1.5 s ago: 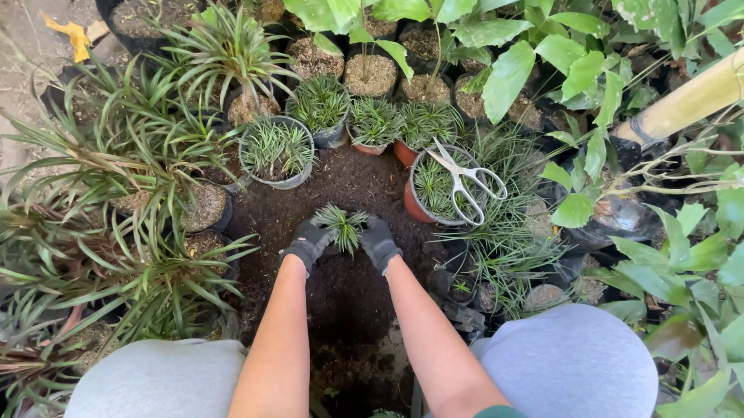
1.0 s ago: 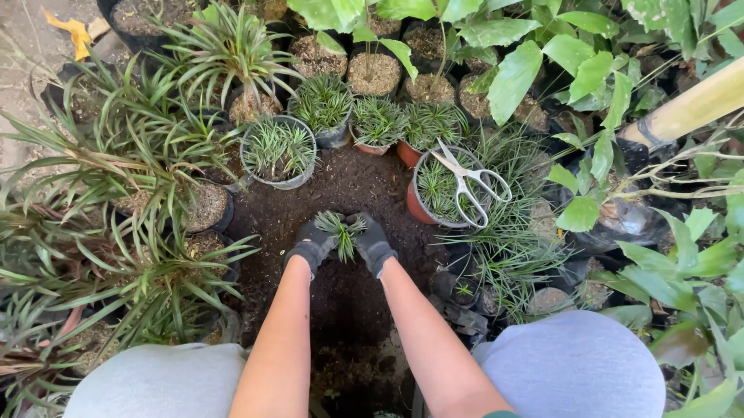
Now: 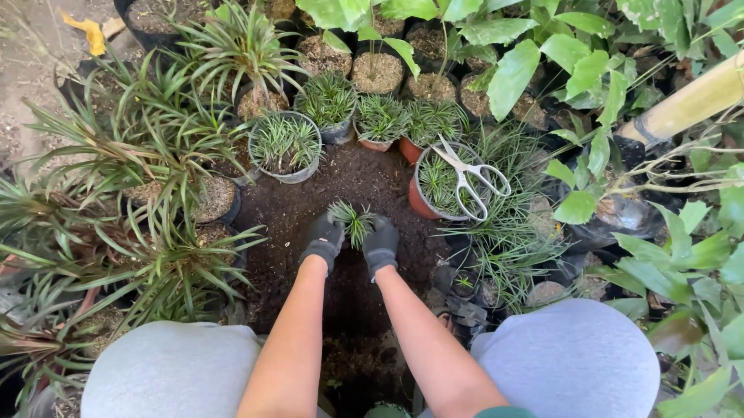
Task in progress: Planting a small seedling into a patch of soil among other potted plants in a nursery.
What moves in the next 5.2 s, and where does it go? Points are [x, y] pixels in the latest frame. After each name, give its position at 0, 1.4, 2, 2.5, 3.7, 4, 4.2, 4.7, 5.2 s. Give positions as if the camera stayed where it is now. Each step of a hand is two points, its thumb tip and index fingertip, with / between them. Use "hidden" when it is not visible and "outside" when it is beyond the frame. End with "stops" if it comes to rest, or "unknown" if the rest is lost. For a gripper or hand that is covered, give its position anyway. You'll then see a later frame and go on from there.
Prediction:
small spiky green seedling in a black nursery bag: [352, 225] [362, 228] [377, 227] [375, 230] [389, 219] [378, 212] [377, 212] [385, 204] [389, 202]
left hand: [340, 223]/[342, 226] [350, 228]/[345, 227] [366, 233]/[356, 234] [369, 227]/[365, 219] [378, 211]/[375, 202] [370, 210]/[365, 207] [364, 206]/[360, 205] [386, 222]/[375, 209] [400, 217]/[384, 220]
right hand: [365, 222]/[365, 218] [379, 220]/[371, 210] [367, 264]/[377, 225] [380, 259]/[383, 219] [385, 257]/[387, 225] [383, 229]/[389, 204] [378, 236]/[390, 201] [380, 232]/[405, 197] [377, 233]/[399, 201]

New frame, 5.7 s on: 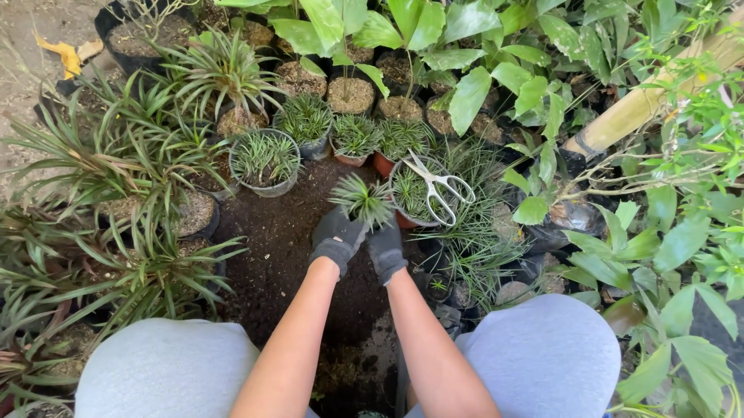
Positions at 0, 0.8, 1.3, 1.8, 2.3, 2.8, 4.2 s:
small spiky green seedling in a black nursery bag: [363, 204] [365, 209] [360, 213] [359, 216] [358, 222] [359, 226] [352, 200]
left hand: [366, 210]/[357, 218] [359, 211]/[354, 208] [345, 211]/[343, 205] [352, 209]/[357, 197] [348, 211]/[352, 203] [355, 211]/[357, 203] [364, 219]/[333, 193]
right hand: [356, 232]/[374, 203] [351, 234]/[362, 211] [350, 246]/[361, 211] [359, 239]/[365, 209] [366, 250]/[372, 215] [358, 247]/[366, 207] [370, 208]/[378, 196]

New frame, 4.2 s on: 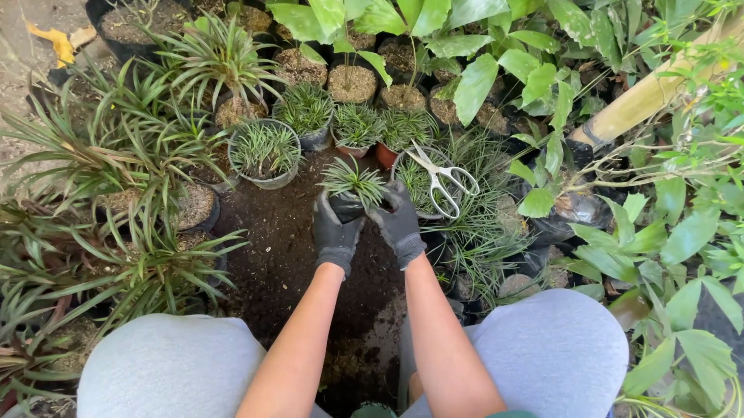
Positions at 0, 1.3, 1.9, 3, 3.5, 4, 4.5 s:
small spiky green seedling in a black nursery bag: [350, 193] [344, 200] [339, 200] [351, 208] [351, 204] [333, 215] [331, 216]
left hand: [363, 212]/[330, 185] [356, 215]/[320, 191] [359, 198]/[311, 192] [362, 226]/[332, 195] [357, 217]/[331, 187] [307, 189]/[309, 193] [312, 191]/[311, 192]
right hand: [368, 201]/[376, 188] [368, 208]/[367, 194] [374, 213]/[373, 199] [366, 223]/[365, 204] [375, 206]/[369, 194] [336, 211]/[339, 196] [340, 211]/[341, 197]

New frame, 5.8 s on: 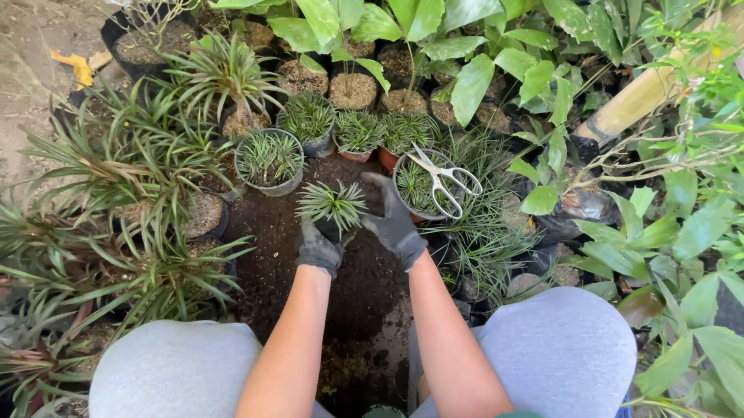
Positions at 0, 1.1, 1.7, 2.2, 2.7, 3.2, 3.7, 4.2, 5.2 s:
small spiky green seedling in a black nursery bag: [331, 210] [358, 202] [357, 205] [358, 204] [358, 201] [345, 215] [336, 231] [335, 230] [342, 222]
left hand: [326, 190]/[322, 187] [356, 198]/[347, 192] [354, 203]/[348, 195] [351, 212]/[343, 208] [351, 207]/[335, 201] [331, 210]/[324, 205] [315, 226]/[314, 232] [310, 216]/[310, 225] [347, 223]/[343, 216]
right hand: [359, 220]/[360, 175] [354, 225]/[373, 193] [353, 235]/[361, 203] [352, 228]/[368, 197] [349, 224]/[368, 194] [341, 247]/[351, 209] [340, 249]/[356, 222] [340, 236]/[342, 218] [342, 268]/[351, 232]

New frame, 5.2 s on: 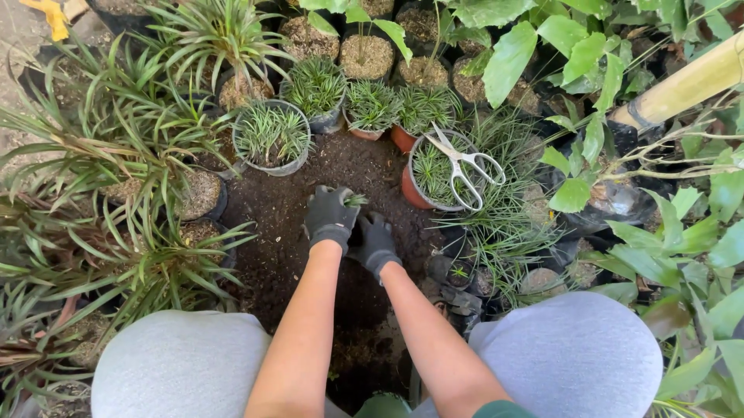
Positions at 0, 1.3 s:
right hand: [348, 252]/[358, 213] [354, 208]/[361, 192]

